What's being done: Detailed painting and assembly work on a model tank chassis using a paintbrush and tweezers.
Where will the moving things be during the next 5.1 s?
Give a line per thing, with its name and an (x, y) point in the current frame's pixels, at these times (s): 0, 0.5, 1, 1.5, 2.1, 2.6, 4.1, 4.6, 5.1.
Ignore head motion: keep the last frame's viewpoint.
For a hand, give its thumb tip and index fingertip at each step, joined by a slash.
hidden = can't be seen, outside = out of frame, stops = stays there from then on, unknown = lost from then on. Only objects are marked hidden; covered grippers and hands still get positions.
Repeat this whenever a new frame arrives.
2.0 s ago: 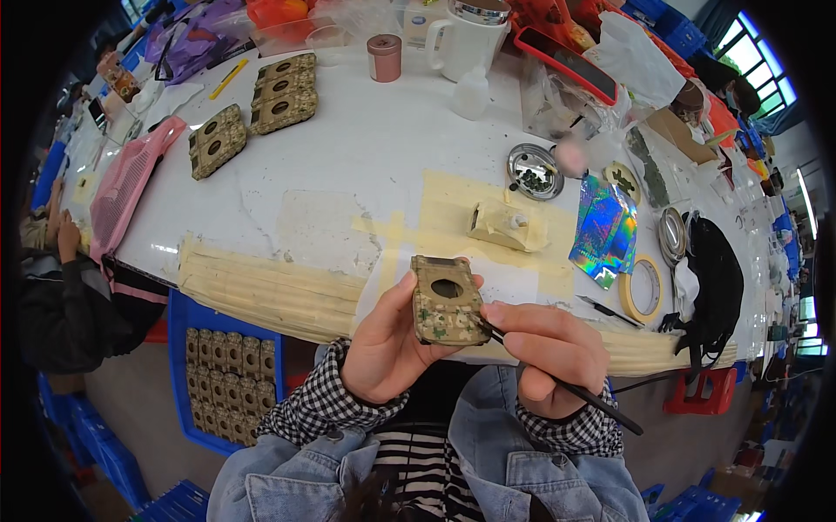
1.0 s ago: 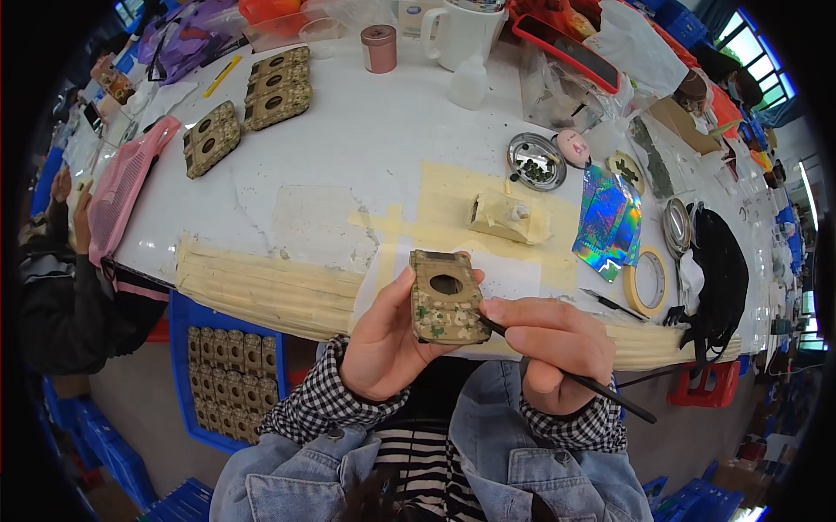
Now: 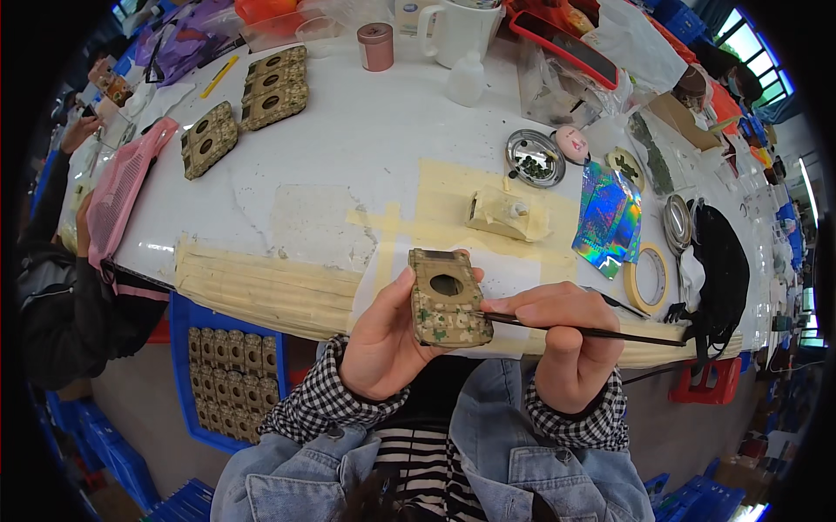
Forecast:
black tweezers: (577, 330) (578, 329) (578, 326) (577, 326) (579, 325) (578, 325) (585, 311) stops
right hand: (545, 335)/(520, 311) (544, 333)/(523, 310) (547, 332)/(525, 308) (546, 330)/(523, 306) (549, 329)/(524, 305) (547, 328)/(522, 308) (554, 318)/(523, 301) stops

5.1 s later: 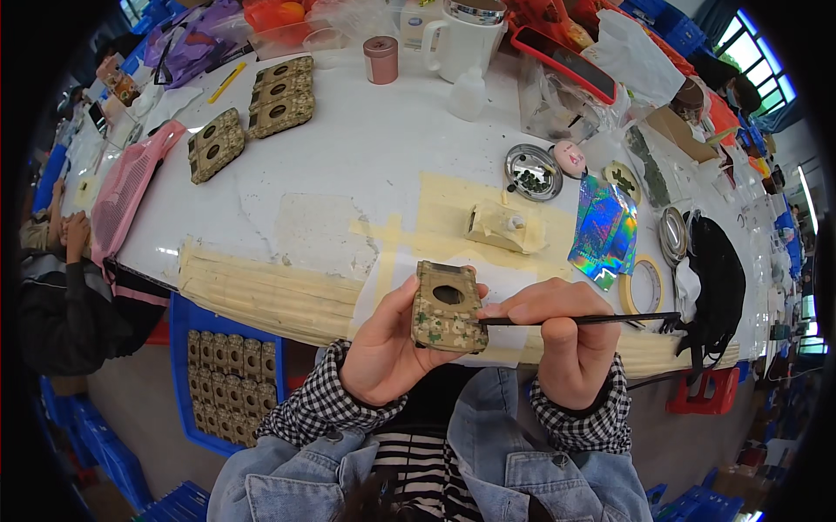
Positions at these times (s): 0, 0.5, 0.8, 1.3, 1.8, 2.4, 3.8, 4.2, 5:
camouflage model tank hull: (448, 307) (448, 308) (448, 308) (447, 309) (447, 309) (447, 307) hidden (439, 292) (442, 295)
black tweezers: (575, 318) (573, 319) (573, 318) (574, 318) (573, 313) (574, 315) (551, 253) (609, 288) (562, 293)
thin wooden-handled glue applicator: (525, 223) (525, 223) (525, 223) (525, 223) (525, 223) (525, 223) (521, 221) (559, 265) (512, 286)
right hand: (541, 325)/(516, 310) (541, 325)/(515, 310) (538, 323)/(515, 311) (541, 325)/(518, 313) (548, 319)/(521, 310) (549, 321)/(522, 308) (524, 232)/(535, 219) (558, 264)/(568, 246) (517, 286)/(513, 273)

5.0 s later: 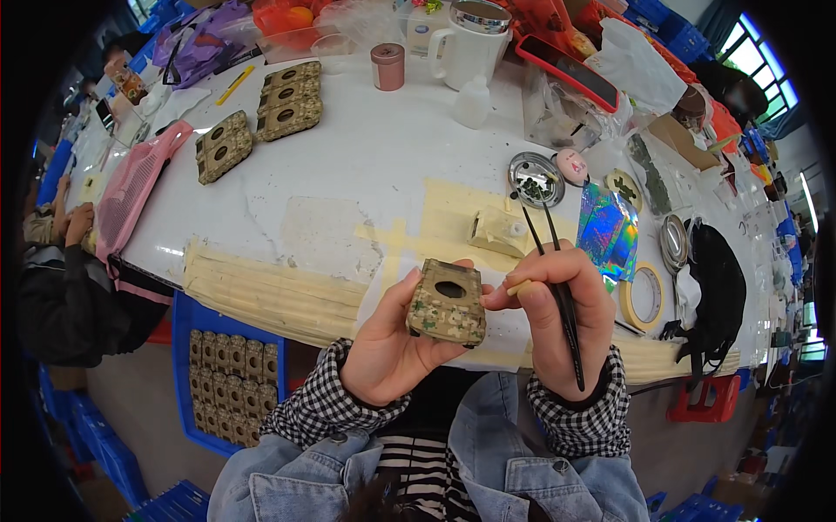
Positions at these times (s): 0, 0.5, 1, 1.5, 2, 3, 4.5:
camouflage model tank hull: (445, 299) (447, 301) (447, 300) (430, 298) (431, 303) (446, 310) (364, 281)
black tweezers: (562, 298) (561, 297) (583, 281) (581, 254) (594, 260) (550, 318) (552, 333)
thin wooden-handled glue applicator: (513, 290) (512, 289) (545, 271) (543, 217) (555, 224) (504, 323) (528, 230)
right hand: (518, 290)/(514, 277) (520, 287)/(513, 276) (553, 265)/(542, 260) (556, 222)/(564, 216) (567, 229)/(577, 226) (506, 320)/(507, 304) (517, 336)/(532, 294)

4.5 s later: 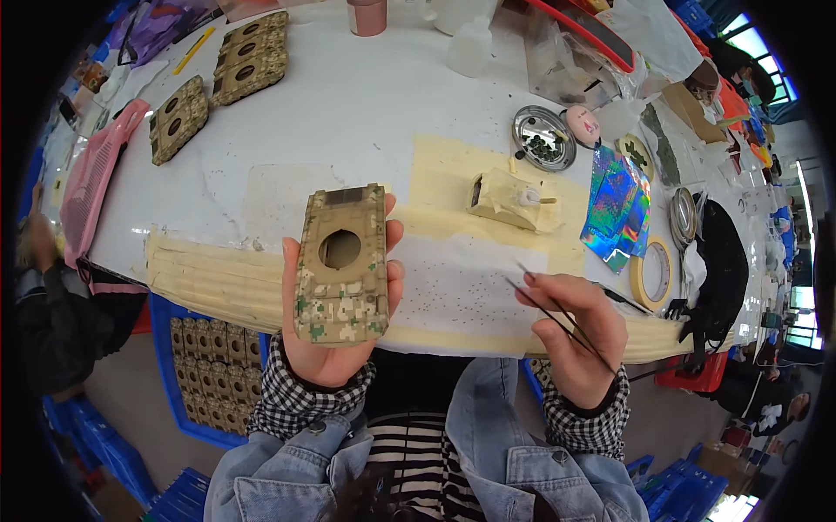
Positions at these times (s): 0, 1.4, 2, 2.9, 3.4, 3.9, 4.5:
camouflage model tank hull: (342, 264) (351, 270) (384, 264) (437, 290) stops
black tweezers: (567, 322) (532, 299) (603, 323) (587, 404) (580, 407) stops
left hand: (281, 236)/(371, 198) (280, 238)/(382, 201) (326, 229)/(405, 205) (391, 257)/(467, 250) (389, 258)/(468, 255) unknown
right hand: (526, 324)/(545, 276) (488, 300)/(485, 290) (549, 325)/(551, 294) (520, 429)/(515, 372) (509, 419)/(507, 378) stops

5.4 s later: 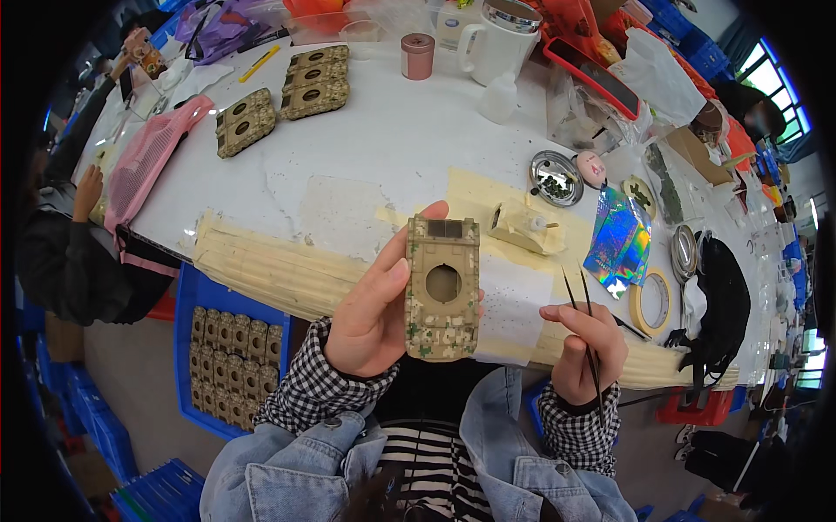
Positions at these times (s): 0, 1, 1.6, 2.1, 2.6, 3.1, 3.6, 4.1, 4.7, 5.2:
camouflage model tank hull: (443, 288) (313, 205) (289, 163) stops
camouflage model tank hull: (247, 132) (247, 132) (247, 132) (251, 127) (245, 138) (215, 198) (376, 273) (448, 283) (466, 308) (467, 307)
black tweezers: (589, 343) (584, 324) (581, 327) (587, 328) (588, 333) (598, 318) (585, 266) (596, 265) (581, 341) (578, 341)
thin wooden-handled glue applicator: (550, 226) (550, 226) (550, 226) (550, 226) (550, 226) (550, 226) (550, 226) (561, 220) (538, 325) (536, 326)
left hand: (402, 251)/(437, 209) (304, 223)/(289, 171) (268, 184)/(263, 142) (239, 151)/(231, 132) (243, 152)/(228, 124) (201, 237)/(198, 191) (305, 280)/(375, 219) (399, 261)/(463, 250) (425, 285)/(462, 254) (428, 285)/(462, 255)
right hand: (560, 337)/(564, 307) (563, 310)/(565, 297) (558, 308)/(564, 299) (565, 308)/(571, 303) (567, 308)/(572, 303) (578, 294)/(582, 287) (565, 240)/(575, 224) (569, 236)/(581, 226) (532, 325)/(541, 309) (528, 325)/(539, 310)

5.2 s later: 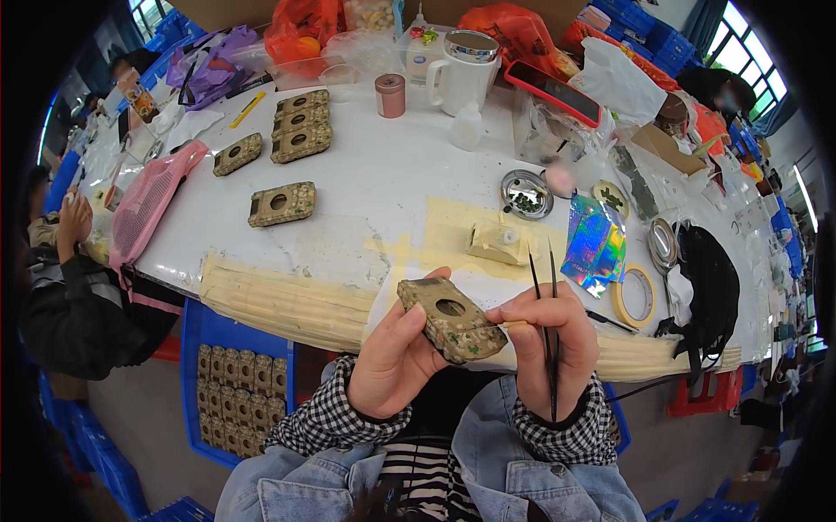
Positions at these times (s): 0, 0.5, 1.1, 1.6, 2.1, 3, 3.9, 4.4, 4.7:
camouflage model tank hull: (451, 318) (430, 312) (348, 288) (357, 289) (361, 293) hidden (363, 294) stops
black tweezers: (551, 334) (592, 293) (575, 295) (525, 302) (515, 297) hidden (516, 298) stops
thin wooden-handled glue applicator: (509, 325) (540, 261) (520, 238) stops
left hand: (413, 302)/(443, 274) (385, 299)/(420, 266) (295, 287)/(348, 246) (302, 279)/(349, 246) (304, 282)/(350, 247) unknown
right hand: (503, 326)/(511, 311) (559, 267)/(560, 262) (553, 288)/(566, 244) (493, 304)/(486, 294) (484, 296)/(477, 289) unknown

